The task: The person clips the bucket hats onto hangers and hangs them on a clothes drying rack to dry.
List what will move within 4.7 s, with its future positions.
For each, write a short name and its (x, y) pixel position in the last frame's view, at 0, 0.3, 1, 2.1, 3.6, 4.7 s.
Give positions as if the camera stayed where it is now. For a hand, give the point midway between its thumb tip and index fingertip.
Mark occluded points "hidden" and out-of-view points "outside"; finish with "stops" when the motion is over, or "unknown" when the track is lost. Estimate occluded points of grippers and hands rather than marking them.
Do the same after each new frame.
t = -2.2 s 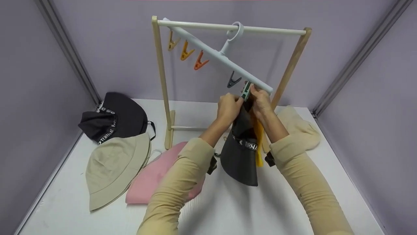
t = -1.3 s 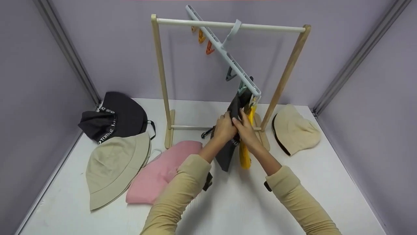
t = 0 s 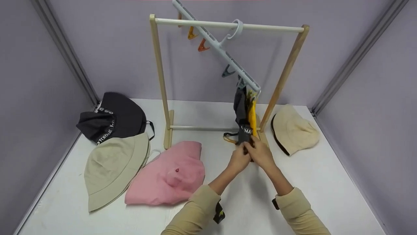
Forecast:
black bucket hat with white lettering: (243, 121) (244, 120) (239, 121) (229, 119) stops
cream bucket hat: (294, 131) (294, 131) (295, 128) (294, 131) (265, 163) (259, 160)
left hand: (250, 146) (250, 149) (238, 143) (260, 163) (245, 172) (252, 177)
right hand: (247, 139) (249, 141) (285, 139) (289, 148) (285, 169) (277, 164)

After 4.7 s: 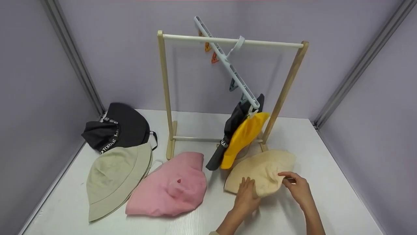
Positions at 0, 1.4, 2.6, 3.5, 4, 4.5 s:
black bucket hat with white lettering: (231, 131) (231, 131) (231, 131) (241, 125) (255, 135) (261, 133)
cream bucket hat: (262, 172) (261, 185) (245, 187) (236, 189) (225, 183) (216, 156)
left hand: (255, 189) (243, 169) (240, 173) (225, 172) (219, 163) (208, 135)
right hand: (280, 177) (279, 172) (250, 162) (237, 144) (260, 142) (264, 137)

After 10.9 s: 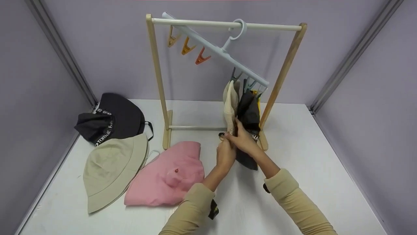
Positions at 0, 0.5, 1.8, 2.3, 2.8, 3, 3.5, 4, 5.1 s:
cream bucket hat: (231, 111) (229, 108) (221, 107) stops
left hand: (233, 139) (237, 143) (197, 158) (149, 192) (156, 196) (158, 193) (152, 193) unknown
right hand: (229, 125) (239, 133) (210, 147) (200, 162) (199, 169) (199, 170) (192, 171) (188, 170) (189, 174)

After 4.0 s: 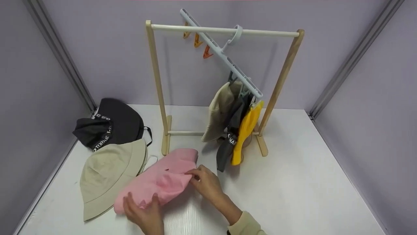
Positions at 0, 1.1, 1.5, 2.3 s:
pink bucket hat: (160, 181) (166, 181) (168, 183) (170, 185)
right hand: (186, 176) (188, 180) (189, 184) (209, 64)

